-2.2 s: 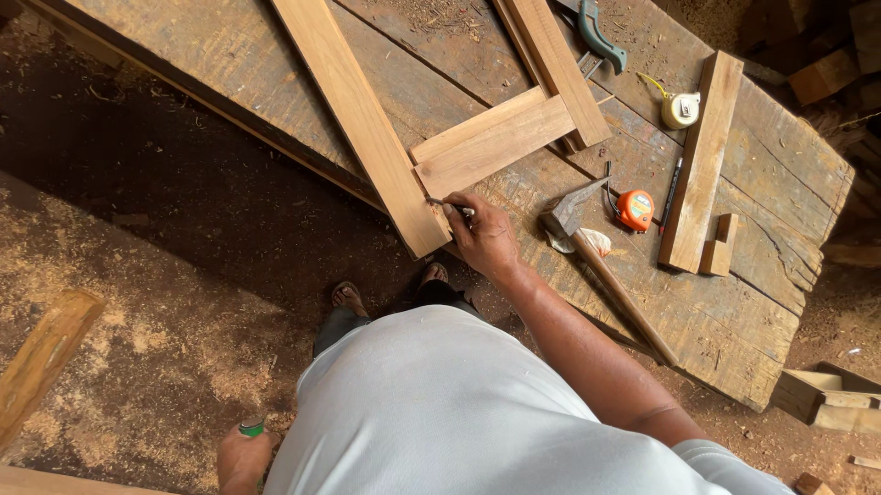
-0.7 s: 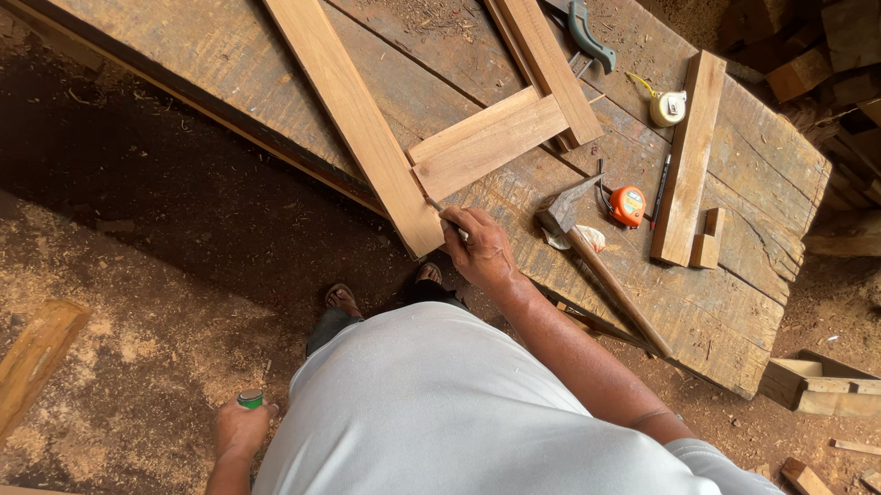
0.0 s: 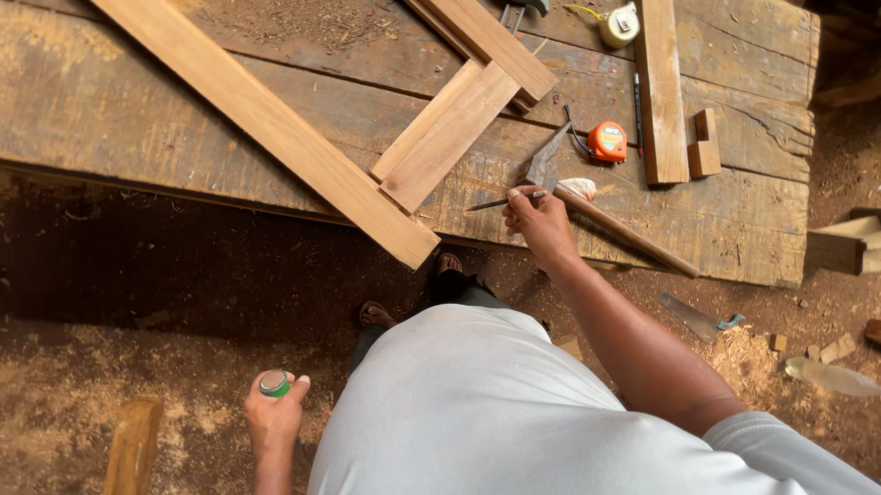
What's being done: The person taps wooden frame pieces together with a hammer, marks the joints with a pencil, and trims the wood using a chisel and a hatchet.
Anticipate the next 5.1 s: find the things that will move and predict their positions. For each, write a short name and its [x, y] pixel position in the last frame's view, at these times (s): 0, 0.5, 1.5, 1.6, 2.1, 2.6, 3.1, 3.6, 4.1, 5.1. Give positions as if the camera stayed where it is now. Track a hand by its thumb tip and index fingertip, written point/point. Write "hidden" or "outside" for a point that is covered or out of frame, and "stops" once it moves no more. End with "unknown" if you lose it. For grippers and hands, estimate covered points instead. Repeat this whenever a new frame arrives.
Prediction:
black pencil with red tip: [504, 202] [503, 178] [474, 150] stops
green-handled chisel: [277, 385] [246, 322] [289, 33] [290, 31] [310, 67] [340, 69] [414, 115] [409, 143] [379, 149] [394, 117]
wooden-handled hatchet hammer: [606, 220] [606, 220] [606, 220] [606, 220] [559, 199] [543, 223] [511, 259] [436, 415] [419, 274] [459, 297]
left hand: [303, 380]/[289, 381] [261, 292]/[240, 290] outside outside [340, 78]/[328, 63] [361, 91]/[357, 63] [428, 159]/[432, 139] [422, 189]/[420, 169] [386, 201]/[404, 180] [407, 155]/[409, 132]
right hand: [511, 192]/[508, 196] [522, 184]/[512, 187] [462, 321]/[458, 322] [450, 319]/[447, 321] [543, 204]/[569, 179] [531, 211]/[530, 211] [504, 258]/[507, 268] [434, 355]/[446, 362] [439, 246]/[433, 274] [462, 271]/[460, 280]

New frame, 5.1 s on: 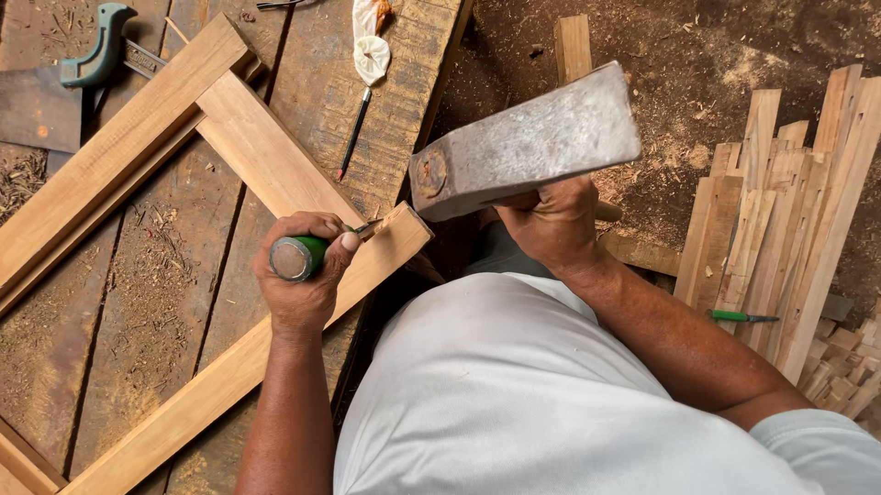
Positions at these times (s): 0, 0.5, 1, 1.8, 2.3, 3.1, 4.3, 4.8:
green-handled chisel: [315, 249] [324, 254] [364, 223] [307, 250] [339, 270] [373, 227] [401, 311] [417, 295]
wooden-handled hatchet hammer: [523, 186] [532, 191] [474, 213] [500, 186] [511, 196] [458, 206] [516, 231] [542, 280]
left hand: [355, 236]/[331, 232] [368, 245]/[346, 241] [382, 262]/[368, 243] [343, 239]/[315, 237] [384, 260]/[364, 257] [368, 263]/[356, 242] [431, 288]/[429, 282] [460, 294]/[445, 290]
right hand: [493, 183]/[502, 186] [497, 193]/[507, 187] [431, 206]/[471, 217] [479, 186]/[498, 192] [476, 195]/[486, 189] [417, 212]/[451, 217] [488, 212]/[508, 217] [502, 260]/[524, 256]

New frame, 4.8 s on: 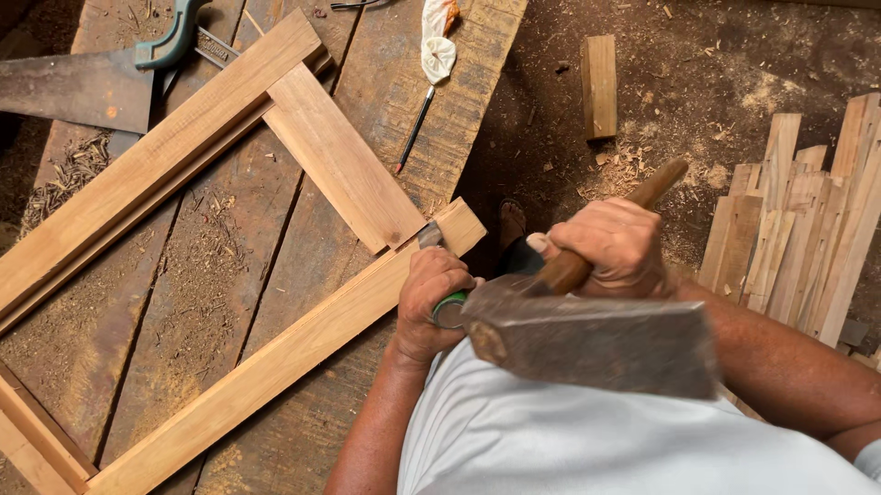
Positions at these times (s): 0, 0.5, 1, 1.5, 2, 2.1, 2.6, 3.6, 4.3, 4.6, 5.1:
green-handled chisel: [443, 292] [427, 229] [402, 248] [369, 272] [393, 276] [392, 279] [336, 296] [457, 302] [466, 291] [496, 286] [527, 285]
wooden-handled hatchet hammer: [571, 275] [523, 224] [508, 234] [538, 198] [540, 229] [526, 250] [643, 179] [713, 179] [685, 134] [619, 71] [576, 82]
left hand: [486, 291]/[472, 286] [435, 266]/[425, 253] [420, 262]/[402, 244] [400, 261]/[373, 263] [444, 265]/[420, 248] [442, 269]/[422, 248] [358, 273]/[336, 280] [458, 302]/[425, 276] [468, 295]/[440, 275] [501, 283]/[468, 275] [535, 280]/[499, 289]
right hand: [532, 254]/[553, 251] [502, 215]/[517, 228] [487, 220]/[516, 236] [523, 204]/[555, 220] [527, 216]/[553, 233] [522, 226]/[549, 240] [623, 214]/[642, 219] [723, 213]/[762, 220] [694, 162]/[710, 148] [646, 92]/[657, 80] [603, 91]/[606, 71]

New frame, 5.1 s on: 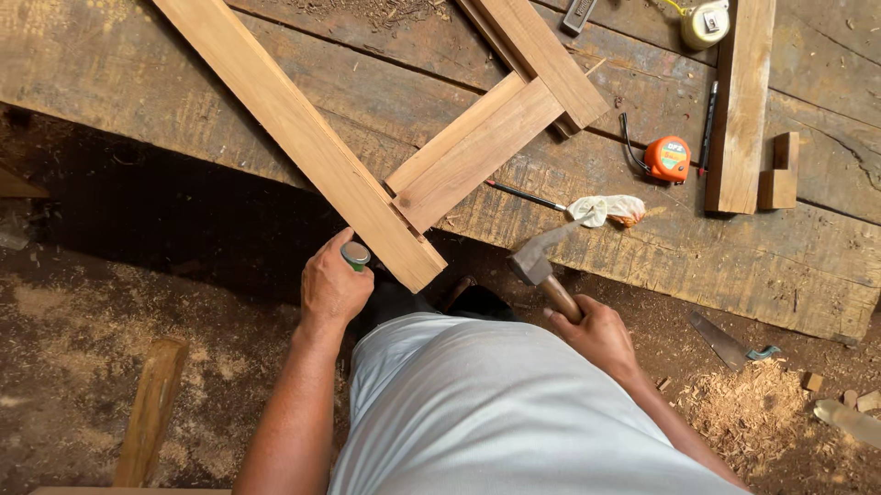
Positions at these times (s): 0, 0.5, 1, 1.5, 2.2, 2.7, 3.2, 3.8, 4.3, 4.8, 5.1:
green-handled chisel: [355, 257] [345, 256] [353, 244] [349, 241] [348, 239] [346, 243] [291, 208] [430, 159] [444, 160] [442, 183] [431, 169]
wooden-handled hatchet hammer: [557, 292] [513, 287] [506, 291] [506, 281] [534, 302] [527, 305] [517, 339] [559, 380] [543, 381] [548, 354] [512, 301]
left hand: [362, 265]/[348, 227] [351, 267]/[354, 248] [357, 261]/[358, 219] [357, 260]/[356, 213] [364, 259]/[363, 205] [360, 264]/[358, 209] [327, 237]/[326, 216] [468, 202]/[457, 180] [457, 205]/[462, 189] [449, 215]/[463, 206] [458, 218]/[460, 198]
right hand: [549, 316]/[566, 318] [504, 316]/[520, 316] [497, 319]/[509, 319] [493, 303]/[502, 304] [512, 293]/[519, 289] [503, 295]/[511, 292] [502, 333]/[512, 337] [529, 369]/[525, 389] [517, 367]/[513, 385] [524, 324]/[526, 330] [474, 289]/[481, 284]

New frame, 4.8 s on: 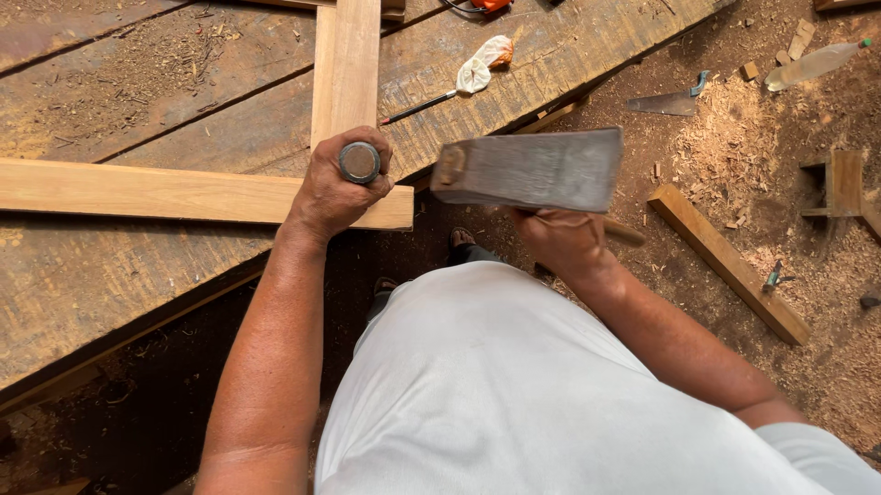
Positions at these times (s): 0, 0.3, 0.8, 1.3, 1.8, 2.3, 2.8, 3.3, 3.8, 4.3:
green-handled chisel: [359, 162] [344, 161] [333, 169] [348, 174] [365, 184] [364, 198] [378, 164] [449, 215] [444, 216] [441, 222]
wooden-handled hatchet hammer: [537, 193] [475, 172] [463, 179] [464, 172] [488, 164] [472, 203] [541, 196] [616, 227] [564, 233] [537, 251]
left hand: [386, 180]/[387, 161] [394, 175]/[381, 160] [394, 188]/[386, 150] [387, 189]/[382, 164] [390, 198]/[392, 176] [409, 205]/[403, 192] [426, 159]/[406, 160] [486, 232]/[491, 216] [487, 240]/[487, 219] [481, 238]/[483, 220]
right hand: [504, 192]/[509, 195] [446, 192]/[446, 185] [441, 177]/[457, 175] [445, 179]/[453, 175] [459, 179]/[465, 184] [454, 197]/[473, 209] [515, 209]/[516, 200] [570, 222]/[581, 245] [537, 245]/[537, 239] [521, 266]/[530, 278]

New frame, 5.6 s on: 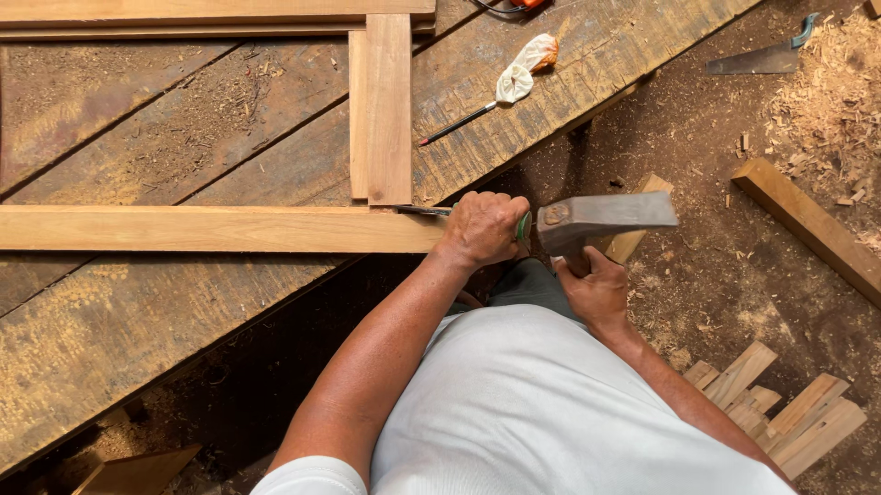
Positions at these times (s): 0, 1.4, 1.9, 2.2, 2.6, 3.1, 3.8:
green-handled chisel: [465, 216] [363, 278] [333, 242] [346, 250] [344, 255] [348, 257] [354, 258]
wooden-handled hatchet hammer: [585, 241] [473, 303] [417, 305] [420, 318] [438, 334] [425, 347] [445, 343]
left hand: [513, 236]/[511, 216] [386, 281]/[375, 277] [374, 280]/[357, 279] [376, 269]/[365, 270] [376, 271]/[363, 269] [371, 260]/[358, 257] [382, 280]/[366, 275]
right hand: [558, 259]/[566, 267] [442, 288]/[459, 287] [400, 301]/[406, 306] [395, 299]/[416, 316] [415, 313]/[435, 329] [391, 317]/[420, 323] [420, 327]/[434, 323]

